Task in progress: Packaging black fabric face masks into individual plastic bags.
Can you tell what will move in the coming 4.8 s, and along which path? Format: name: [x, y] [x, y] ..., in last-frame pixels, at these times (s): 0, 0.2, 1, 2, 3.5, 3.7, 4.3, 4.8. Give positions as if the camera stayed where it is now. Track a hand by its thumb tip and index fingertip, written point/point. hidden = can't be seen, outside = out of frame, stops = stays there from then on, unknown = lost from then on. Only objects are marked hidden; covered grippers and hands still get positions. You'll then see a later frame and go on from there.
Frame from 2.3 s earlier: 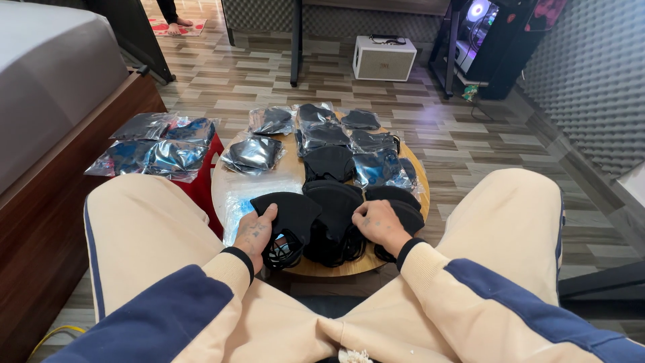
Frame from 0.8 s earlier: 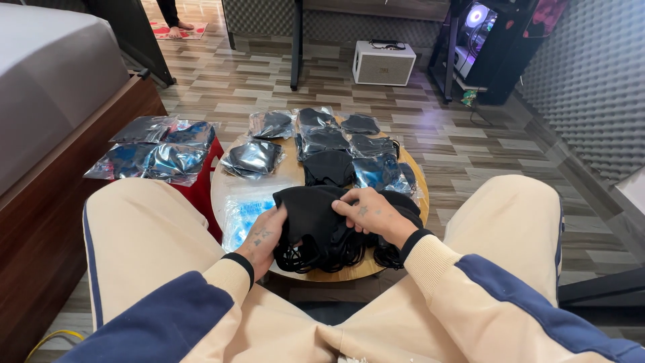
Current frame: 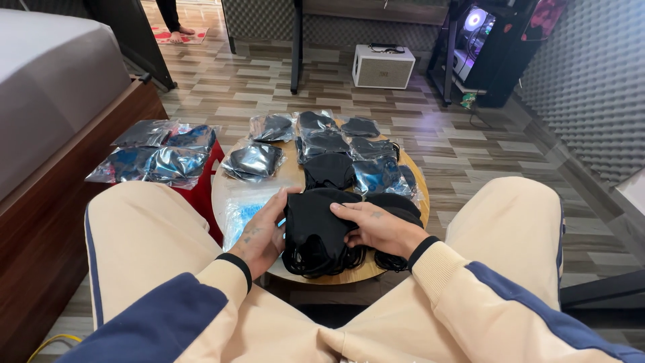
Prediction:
stack of black face masks: [315, 226] [313, 220] [279, 219] [306, 212] [326, 217] [324, 214] [311, 224] [281, 216]
left hand: [283, 187]/[301, 184] [281, 180]/[293, 188] [272, 200]/[256, 209] [296, 197]/[289, 198] [306, 196]/[300, 188] [293, 180]/[303, 173] [300, 197]/[301, 207] [272, 199]/[266, 206]
right hand: [330, 206]/[329, 212] [327, 198]/[336, 199] [354, 214]/[358, 216] [336, 196]/[345, 187] [341, 192]/[338, 200] [344, 191]/[335, 198] [320, 196]/[323, 209] [350, 217]/[352, 220]

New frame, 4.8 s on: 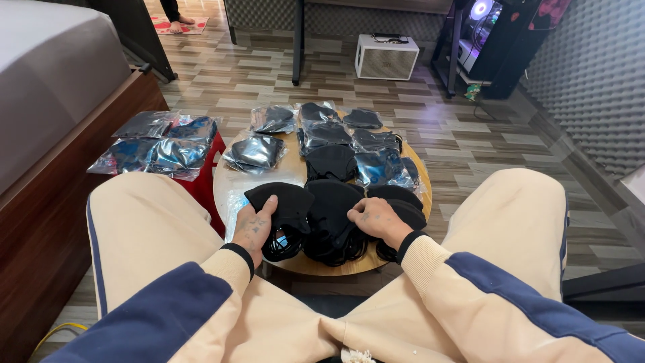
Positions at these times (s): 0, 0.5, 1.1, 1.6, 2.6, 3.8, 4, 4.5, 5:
stack of black face masks: [281, 212] [290, 199] [305, 208] [314, 213] [333, 207] [352, 210] [352, 209] [343, 211] [362, 152]
clear plastic bag: hidden hidden hidden hidden hidden [264, 213] [265, 212] [263, 198] [293, 179]
left hand: [273, 194]/[267, 201] [285, 184]/[280, 183] [297, 194]/[292, 189] [297, 181]/[297, 191] [317, 194]/[311, 193] [248, 210]/[234, 205] [246, 206]/[243, 209] [250, 186]/[249, 188] [297, 179]/[289, 177]
right hand: [350, 213]/[352, 216] [381, 172]/[380, 164] [331, 191]/[339, 190] [328, 190]/[334, 188] [336, 191]/[345, 192] [357, 199]/[370, 198] [359, 200]/[369, 199] [349, 207]/[358, 195] [366, 144]/[371, 131]

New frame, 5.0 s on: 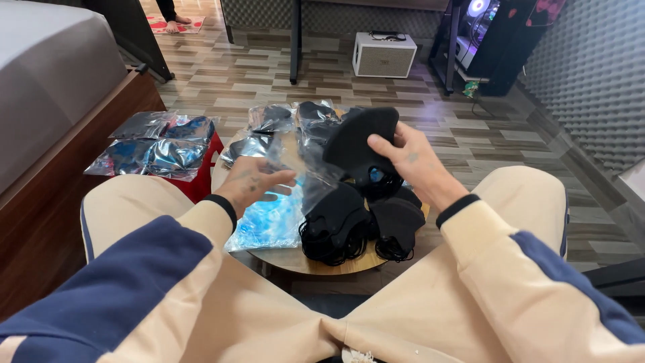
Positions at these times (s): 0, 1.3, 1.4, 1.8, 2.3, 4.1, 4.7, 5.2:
stack of black face masks: [361, 148] [337, 195] [338, 184] [338, 185] [305, 141] [252, 147] stops
clear plastic bag: [292, 176] [337, 192] [340, 184] [342, 184] [303, 135] [252, 147] stops
left hand: [296, 176]/[288, 174] [327, 156]/[316, 145] [319, 162]/[309, 155] [334, 180]/[326, 177] [301, 139]/[299, 144] [330, 193]/[326, 194] [325, 196]/[322, 197] [324, 197]/[321, 199]
right hand: [365, 140]/[370, 128] [358, 195]/[361, 196] [362, 189]/[366, 193] [361, 182]/[361, 185] [379, 165]/[374, 175] outside [641, 240]/[638, 250] unknown

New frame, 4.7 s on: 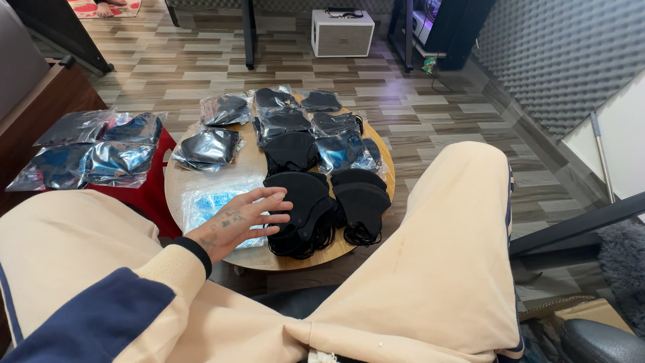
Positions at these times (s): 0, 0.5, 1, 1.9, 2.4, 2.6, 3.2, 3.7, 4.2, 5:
small pile of black face masks: [361, 203] [361, 203] [361, 203] [351, 202] [344, 203] [346, 203] [347, 195] [341, 201] [326, 199] [326, 199]
left hand: [282, 193]/[283, 193] [282, 194]/[282, 195] [262, 203]/[269, 202] [253, 214]/[256, 214] [254, 215]/[258, 216] [253, 215]/[256, 216] [253, 214]/[258, 214] [254, 215]/[259, 215] [253, 214]/[257, 213] [261, 184]/[252, 194]

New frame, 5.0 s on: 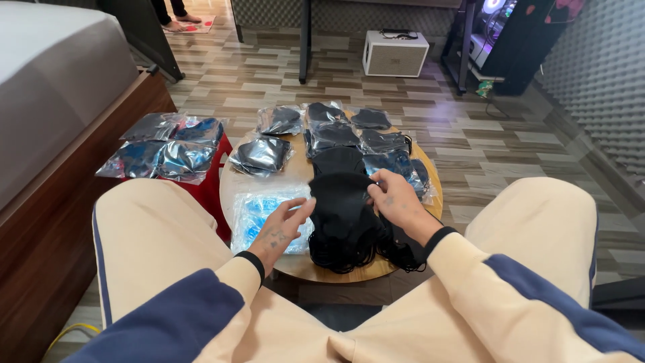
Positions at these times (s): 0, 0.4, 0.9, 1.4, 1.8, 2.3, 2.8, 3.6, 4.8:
stack of black face masks: [341, 200] [289, 217] [292, 220] [298, 222] [296, 220] [307, 217] [318, 221] [321, 220] [290, 223]
left hand: [317, 199]/[302, 206] [289, 207]/[275, 211] [286, 211]/[271, 214] [297, 210]/[279, 216] [292, 206]/[277, 215] [302, 203]/[286, 210] [297, 189]/[304, 206] [301, 188]/[318, 185] [277, 198]/[269, 209]
right hand: [370, 191]/[366, 184] [356, 211]/[365, 203] [363, 219]/[374, 207] [365, 221]/[374, 212] [379, 192]/[378, 186] [335, 204]/[333, 197] [332, 198]/[339, 191] [332, 196]/[329, 207] [381, 187]/[377, 186]

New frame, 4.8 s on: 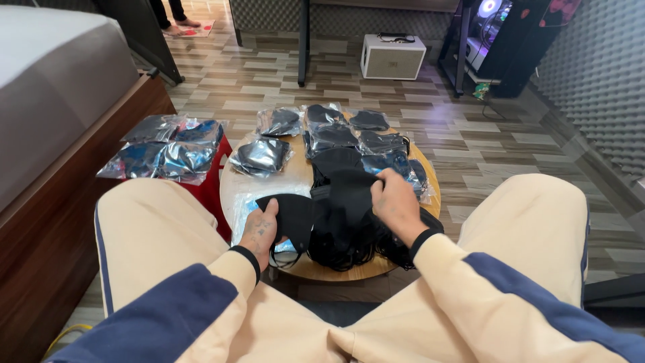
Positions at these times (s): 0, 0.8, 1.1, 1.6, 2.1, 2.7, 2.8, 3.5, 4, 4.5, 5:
stack of black face masks: [288, 219] [311, 216] [317, 214] [318, 212] [288, 217] [289, 218] [289, 218] [294, 213] [311, 214] [317, 213] [318, 215]
left hand: [276, 194]/[268, 206] [275, 173]/[309, 194] [286, 177]/[310, 182] [290, 179]/[310, 177] [271, 194]/[263, 203] [272, 195]/[266, 203] [272, 194]/[266, 203] [280, 188]/[278, 199] [282, 182]/[294, 195] [272, 175]/[297, 172] [306, 188]/[310, 197]
right hand: [378, 183]/[375, 183] [332, 198]/[338, 195] [337, 193]/[331, 202] [330, 186]/[325, 199] [343, 222]/[345, 215] [357, 209]/[357, 196] [357, 204]/[360, 190] [344, 192]/[337, 196] [330, 197]/[336, 198] [332, 189]/[324, 199] [326, 189]/[324, 202]

